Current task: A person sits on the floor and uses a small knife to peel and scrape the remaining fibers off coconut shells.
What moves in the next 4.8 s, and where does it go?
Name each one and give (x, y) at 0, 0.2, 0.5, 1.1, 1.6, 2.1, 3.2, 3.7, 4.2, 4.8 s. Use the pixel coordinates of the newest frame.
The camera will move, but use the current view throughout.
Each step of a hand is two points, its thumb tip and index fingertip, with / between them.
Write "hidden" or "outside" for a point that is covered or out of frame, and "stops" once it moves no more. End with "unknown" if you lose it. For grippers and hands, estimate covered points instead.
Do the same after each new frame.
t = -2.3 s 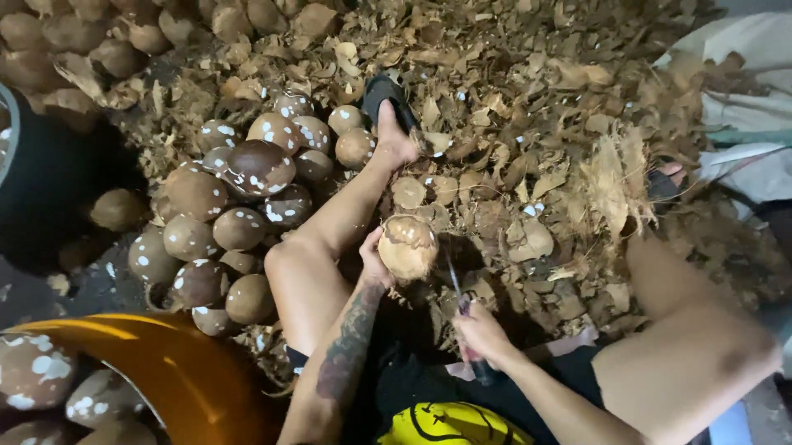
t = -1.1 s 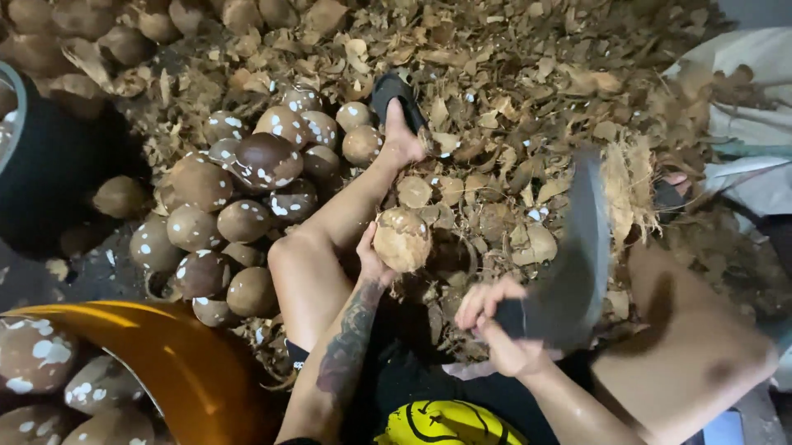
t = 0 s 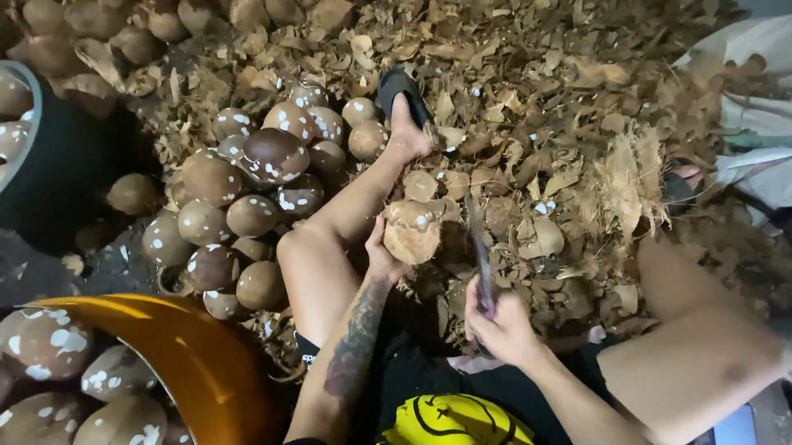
partly shelled coconut: (411, 231) (407, 233) (407, 236) (418, 254) (424, 263) (420, 242) (413, 244) (418, 243) (418, 247) (424, 249)
curved knife: (483, 266) (500, 318) (478, 275) (483, 285) (483, 296) (510, 249) (472, 290) (461, 284) (517, 318) (451, 281)
left hand: (376, 215)/(404, 210) (375, 214)/(399, 210) (371, 215)/(402, 211) (393, 224)/(415, 224) (408, 234)/(431, 241) (386, 224)/(416, 222) (384, 221)/(410, 216) (398, 218)/(417, 221) (399, 224)/(419, 226) (421, 230)/(417, 221)
right hand: (470, 313)/(470, 312) (468, 310)/(470, 315) (473, 311)/(478, 323) (478, 318)/(483, 328) (497, 327)/(499, 327) (477, 326)/(479, 313) (467, 330)/(471, 341) (457, 323)/(463, 326) (478, 333)/(484, 320) (461, 327)/(464, 323)

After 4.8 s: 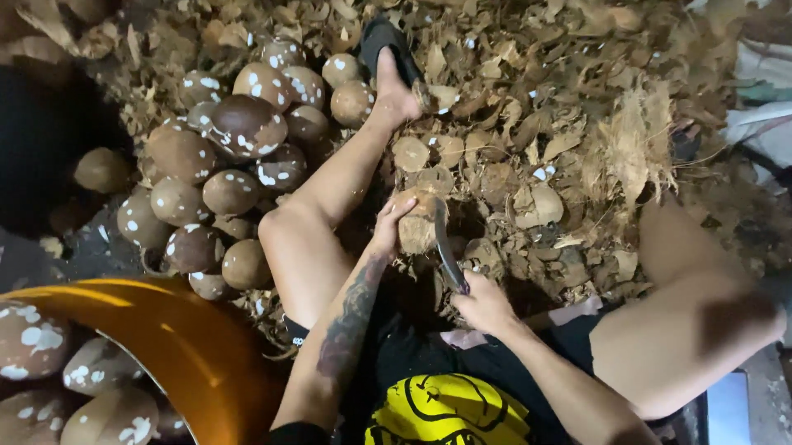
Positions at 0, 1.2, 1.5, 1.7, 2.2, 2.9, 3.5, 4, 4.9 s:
partly shelled coconut: (418, 220) (424, 218) (429, 221) (427, 218) (427, 221) (427, 220) (413, 204) (406, 208) (406, 207)
curved knife: (447, 253) (519, 253) (461, 262) (497, 236) (475, 256) (464, 249) (490, 235) (441, 239) (490, 241)
left hand: (415, 200)/(411, 190) (410, 195)/(407, 197) (415, 200)/(410, 200) (415, 198)/(410, 199) (413, 199)/(410, 204) (414, 200)/(414, 199) (391, 202)/(394, 180) (399, 193)/(390, 183) (393, 198)/(390, 180)
right hand: (457, 301)/(460, 296) (481, 283)/(478, 294) (461, 290)/(464, 297) (468, 278)/(473, 282) (464, 281)/(463, 279) (456, 271)/(457, 266) (469, 275)/(472, 269) (463, 282)/(467, 276) (461, 295)/(463, 295)

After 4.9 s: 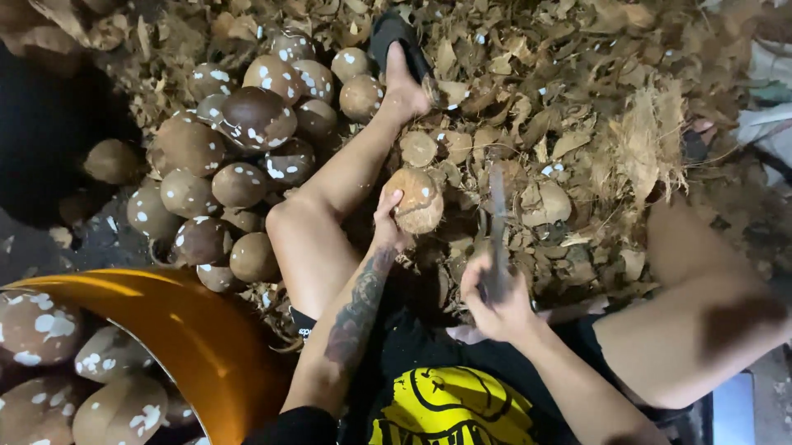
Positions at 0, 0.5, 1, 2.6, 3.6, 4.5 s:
partly shelled coconut: (413, 201) (421, 205) (417, 208) (408, 203) (424, 221) (415, 206)
curved knife: (497, 235) (496, 233) (462, 249) (466, 268) (479, 232) (506, 273)
left hand: (400, 193)/(397, 175) (415, 197)/(412, 173) (411, 199)/(410, 176) (375, 178)/(403, 173) (402, 197)/(415, 189) (392, 182)/(414, 183)
right hand: (468, 289)/(471, 289) (466, 284)/(473, 293) (451, 296)/(455, 304) (457, 288)/(459, 306) (465, 288)/(467, 292) (457, 319)/(465, 329)

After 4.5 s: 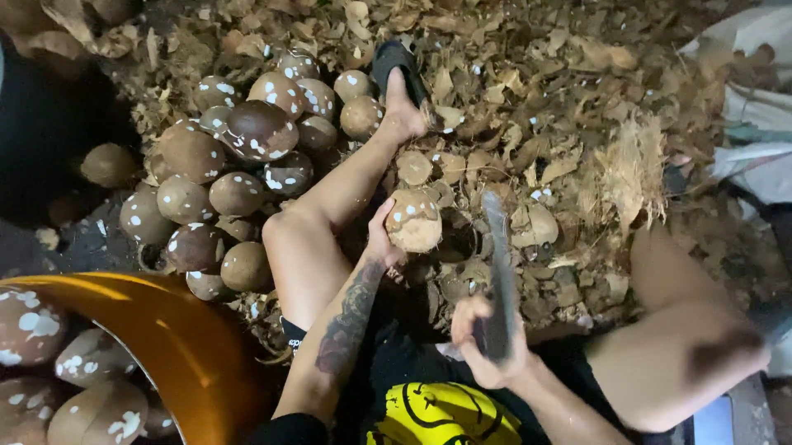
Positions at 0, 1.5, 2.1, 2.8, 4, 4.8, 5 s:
curved knife: (501, 282) (483, 277) (480, 281) (489, 265) (487, 274) (526, 305) (455, 279)
left hand: (392, 196)/(413, 197) (400, 203)/(417, 208) (373, 199)/(404, 192) (383, 194)/(407, 195) (389, 195)/(417, 199) (383, 197)/(409, 199) (381, 196)/(409, 196)
right hand: (454, 326)/(462, 335) (473, 299)/(473, 306) (478, 311)/(475, 310) (477, 301)/(476, 304) (469, 309)/(472, 315) (460, 309)/(471, 300) (450, 305)/(455, 317)

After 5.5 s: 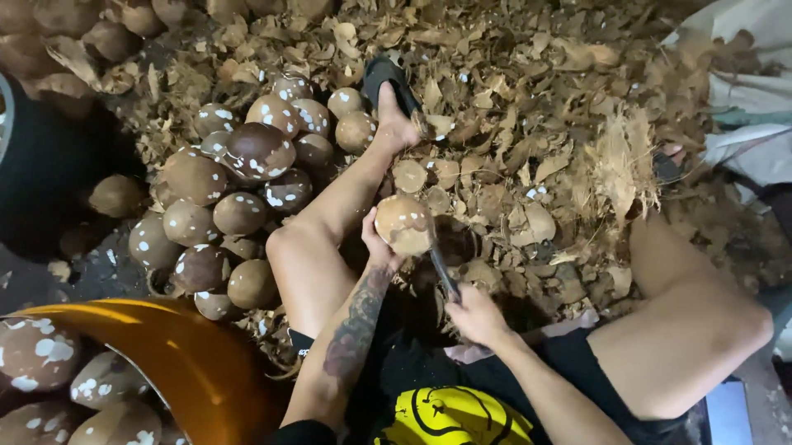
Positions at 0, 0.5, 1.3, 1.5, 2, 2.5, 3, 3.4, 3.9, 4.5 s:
partly shelled coconut: (403, 224) (408, 230) (408, 225) (420, 232) (406, 229) (413, 234) (414, 224) (401, 226) stops
curved knife: (442, 266) (585, 339) (437, 262) (467, 263) (472, 271) (451, 274) (488, 270) (476, 273) (475, 290) (469, 284)
right hand: (465, 301)/(456, 302) (479, 326)/(485, 323) (445, 306)/(453, 309) (457, 301)/(459, 310) (468, 308)/(467, 317) (452, 312)/(458, 310) (461, 339)/(462, 332) (477, 308)/(473, 312) (463, 310)/(466, 323) (458, 305)/(468, 326)

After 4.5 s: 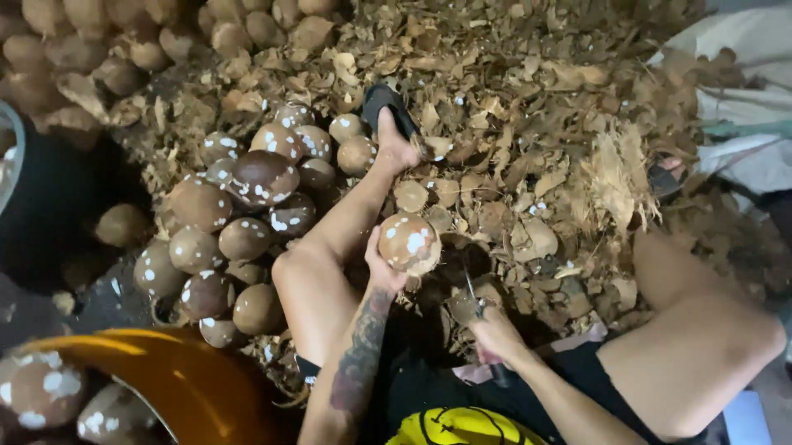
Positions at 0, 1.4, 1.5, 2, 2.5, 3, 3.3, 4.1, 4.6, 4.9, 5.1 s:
curved knife: (474, 299) (489, 275) (524, 245) (478, 277) (464, 304) (656, 312) (479, 303) (560, 306) (470, 289) (538, 268) (453, 282)
left hand: (373, 222)/(396, 219) (369, 220)/(396, 215) (376, 223)/(397, 222) (372, 224)/(402, 224) (374, 229)/(399, 222) (389, 228)/(411, 227) (375, 222)/(395, 221) (398, 224)/(412, 225) (394, 232)/(413, 222) (390, 228)/(410, 216) (389, 223)/(405, 225)
right hand: (464, 320)/(475, 341) (477, 307)/(480, 319) (488, 310)/(488, 307) (472, 313)/(477, 327) (459, 328)/(470, 355) (511, 330)/(528, 323) (474, 339)/(476, 335) (484, 336)/(495, 342) (466, 343)/(464, 326) (488, 349)/(494, 334) (469, 331)/(470, 313)

